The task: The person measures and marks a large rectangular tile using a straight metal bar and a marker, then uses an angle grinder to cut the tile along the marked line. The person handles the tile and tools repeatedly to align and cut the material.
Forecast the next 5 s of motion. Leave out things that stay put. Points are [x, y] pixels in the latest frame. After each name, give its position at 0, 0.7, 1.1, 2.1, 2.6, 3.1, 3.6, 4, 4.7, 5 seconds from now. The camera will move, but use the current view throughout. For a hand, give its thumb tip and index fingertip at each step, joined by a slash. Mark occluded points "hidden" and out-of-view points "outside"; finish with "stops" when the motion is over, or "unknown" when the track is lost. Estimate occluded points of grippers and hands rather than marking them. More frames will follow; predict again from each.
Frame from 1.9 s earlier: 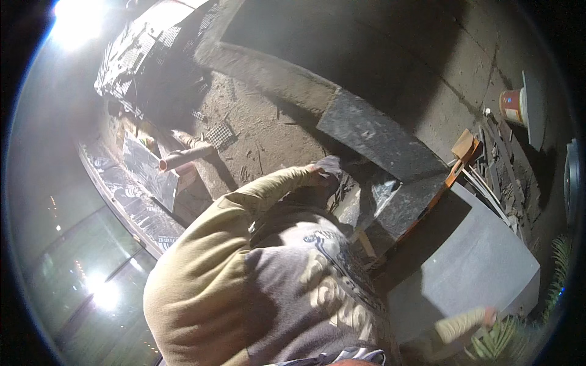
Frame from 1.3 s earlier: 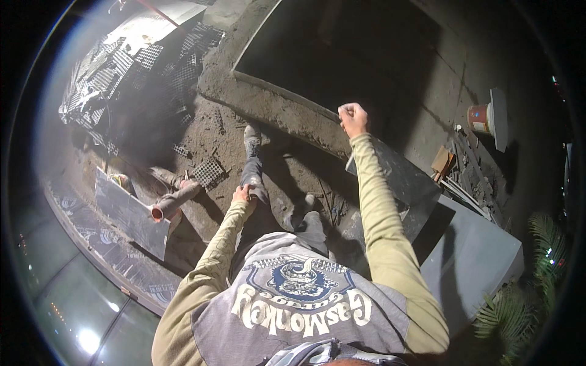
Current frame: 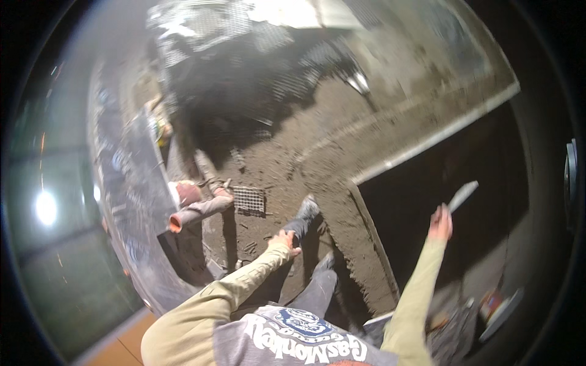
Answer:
thin pointed tile shard marker: [457, 199] [302, 347] [265, 348] [144, 307] [123, 272] [142, 254] [142, 277] [147, 273] [148, 274] [152, 280]
left hand: [304, 251]/[297, 232] [275, 341]/[266, 329] [255, 351]/[254, 345] [158, 325]/[155, 319] [141, 299]/[145, 298] [168, 301]/[169, 301] [174, 304]/[176, 303] [177, 303]/[179, 303] [168, 308]/[172, 307] [194, 322]/[197, 321]
right hand: [453, 210]/[450, 208] [328, 358]/[323, 352] [274, 349]/[275, 347] [148, 308]/[155, 305] [118, 270]/[124, 271] [143, 261]/[148, 256] [140, 282]/[145, 277] [144, 277]/[148, 273] [145, 274]/[149, 272] [152, 284]/[155, 281]

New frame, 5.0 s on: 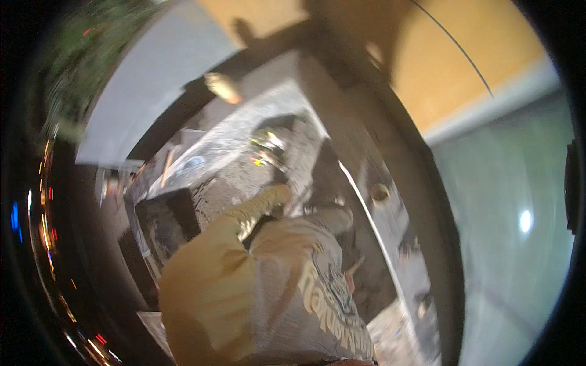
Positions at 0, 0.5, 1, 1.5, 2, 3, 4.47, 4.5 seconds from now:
thin pointed tile shard marker: [353, 268] hidden hidden hidden [311, 98] hidden [378, 194] [379, 204]
long straight metal bar: hidden hidden hidden [214, 113] [214, 113] [231, 122] [260, 125] [266, 128]
left hand: [291, 201]/[288, 203] [274, 165]/[270, 162] [256, 126]/[232, 122] [259, 122]/[235, 122] [243, 130]/[232, 128] [226, 115]/[223, 112] [214, 127]/[225, 115] [214, 132]/[227, 117]
right hand: [364, 258]/[359, 259] [361, 190]/[359, 197] [334, 111]/[333, 118] [325, 124]/[325, 130] [309, 101]/[316, 107] [258, 103]/[258, 104] [370, 181]/[380, 172] [371, 184]/[381, 177]

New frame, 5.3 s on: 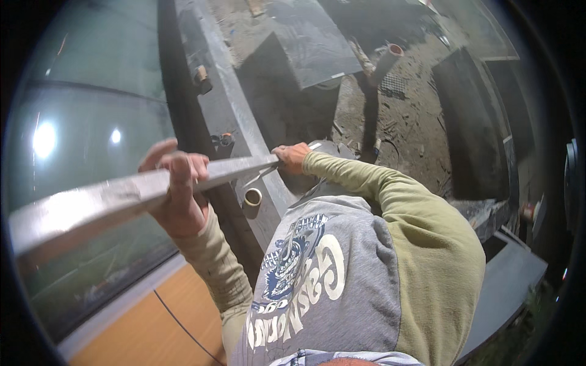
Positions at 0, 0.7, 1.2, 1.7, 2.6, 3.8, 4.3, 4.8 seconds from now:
thin pointed tile shard marker: [267, 170] [359, 99] [360, 69] [346, 93] [336, 94] [339, 103] stops
long straight metal bar: [151, 188] outside [306, 10] [309, 24] [320, 45] [305, 28] stops
left hand: [179, 159]/[169, 140] outside [316, 20]/[306, 23] [305, 29]/[302, 35] [300, 35]/[293, 36] [306, 29]/[292, 23] stops
right hand: [279, 167]/[277, 154] [365, 101]/[365, 87] [364, 76]/[368, 67] [342, 88]/[336, 93] [339, 86]/[334, 89] [347, 96]/[338, 98] stops

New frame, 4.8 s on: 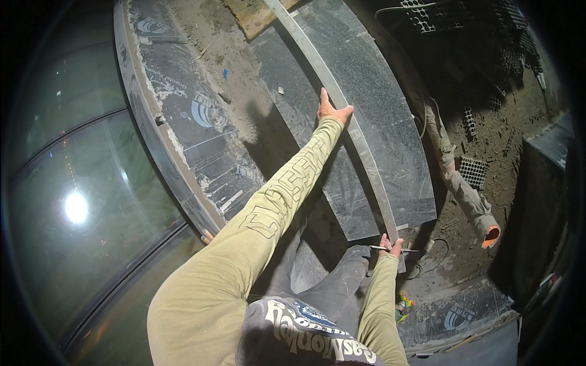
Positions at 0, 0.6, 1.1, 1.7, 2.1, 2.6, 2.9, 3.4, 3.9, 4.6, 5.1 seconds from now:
thin pointed tile shard marker: [393, 249] [390, 248] [377, 245] [377, 241] [371, 246] [377, 195] [379, 159] [382, 164] [378, 164] [371, 155] [378, 155]
long straight metal bar: [348, 119] [347, 121] [356, 142] [363, 160] [359, 150] [359, 136] [354, 127] [351, 116] [349, 121] [357, 139] [358, 132]
left hand: [351, 110]/[321, 89] [361, 139]/[332, 93] [358, 137]/[332, 88] [352, 143]/[337, 97] [358, 144]/[337, 94] [363, 149]/[342, 99] [364, 151]/[343, 98] [362, 143]/[339, 95] [363, 150]/[337, 98] [362, 145]/[335, 93] [364, 147]/[341, 94]
right hand: [405, 239]/[392, 236] [402, 238]/[391, 234] [398, 236]/[389, 231] [399, 235]/[389, 231] [395, 239]/[385, 238] [360, 165]/[370, 172] [364, 166]/[375, 174] [367, 170]/[379, 179] [365, 173]/[377, 182] [358, 164]/[369, 173] [368, 166]/[371, 170]

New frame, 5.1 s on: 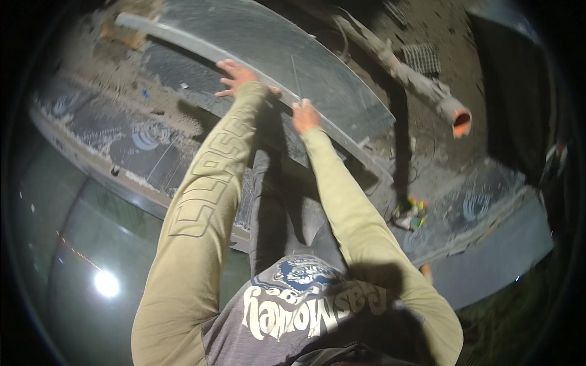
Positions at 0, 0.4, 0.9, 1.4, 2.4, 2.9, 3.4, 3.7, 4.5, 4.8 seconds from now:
thin pointed tile shard marker: [299, 88] [275, 66] [171, 30] [155, 31] [155, 28] [214, 51] [284, 90] [318, 118] [338, 151] [330, 133]
long straight metal bar: [264, 81] [249, 70] [239, 67] [237, 68] [240, 69] [245, 69] [257, 80] [261, 82] [268, 88] [271, 90]
left hand: [277, 90]/[226, 61] [260, 81]/[228, 64] [279, 91]/[229, 65] [259, 84]/[231, 64] [276, 90]/[230, 63] [279, 91]/[233, 63] [275, 86]/[226, 62] [274, 88]/[224, 62] [265, 84]/[219, 61] [272, 91]/[233, 72]
right hand: [293, 104]/[300, 104] [277, 74]/[273, 81] [186, 35]/[178, 25] [166, 30]/[165, 26] [158, 28]/[160, 25] [188, 39]/[187, 38] [307, 107]/[286, 88] [340, 138]/[321, 116] [353, 181]/[345, 158] [345, 161]/[337, 138]

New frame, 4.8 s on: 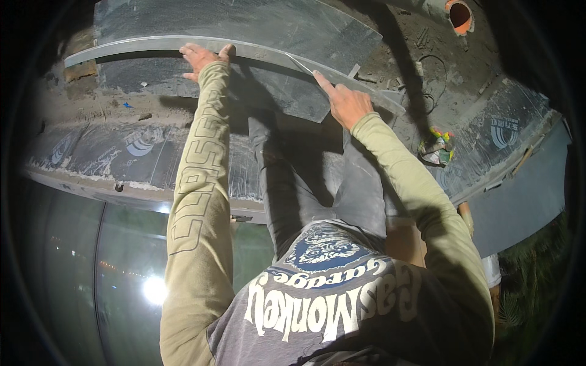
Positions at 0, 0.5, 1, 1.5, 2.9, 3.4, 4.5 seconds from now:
thin pointed tile shard marker: [307, 70] [263, 49] [336, 72] [352, 81] [278, 40] [270, 46] [286, 55]
left hand: [231, 47]/[182, 46] [251, 47]/[187, 45] stops
right hand: [336, 98]/[317, 73] [292, 65]/[269, 47] [364, 94]/[341, 73] [380, 103]/[360, 83] [299, 58]/[294, 43] [295, 62]/[284, 45] [307, 70]/[301, 59]

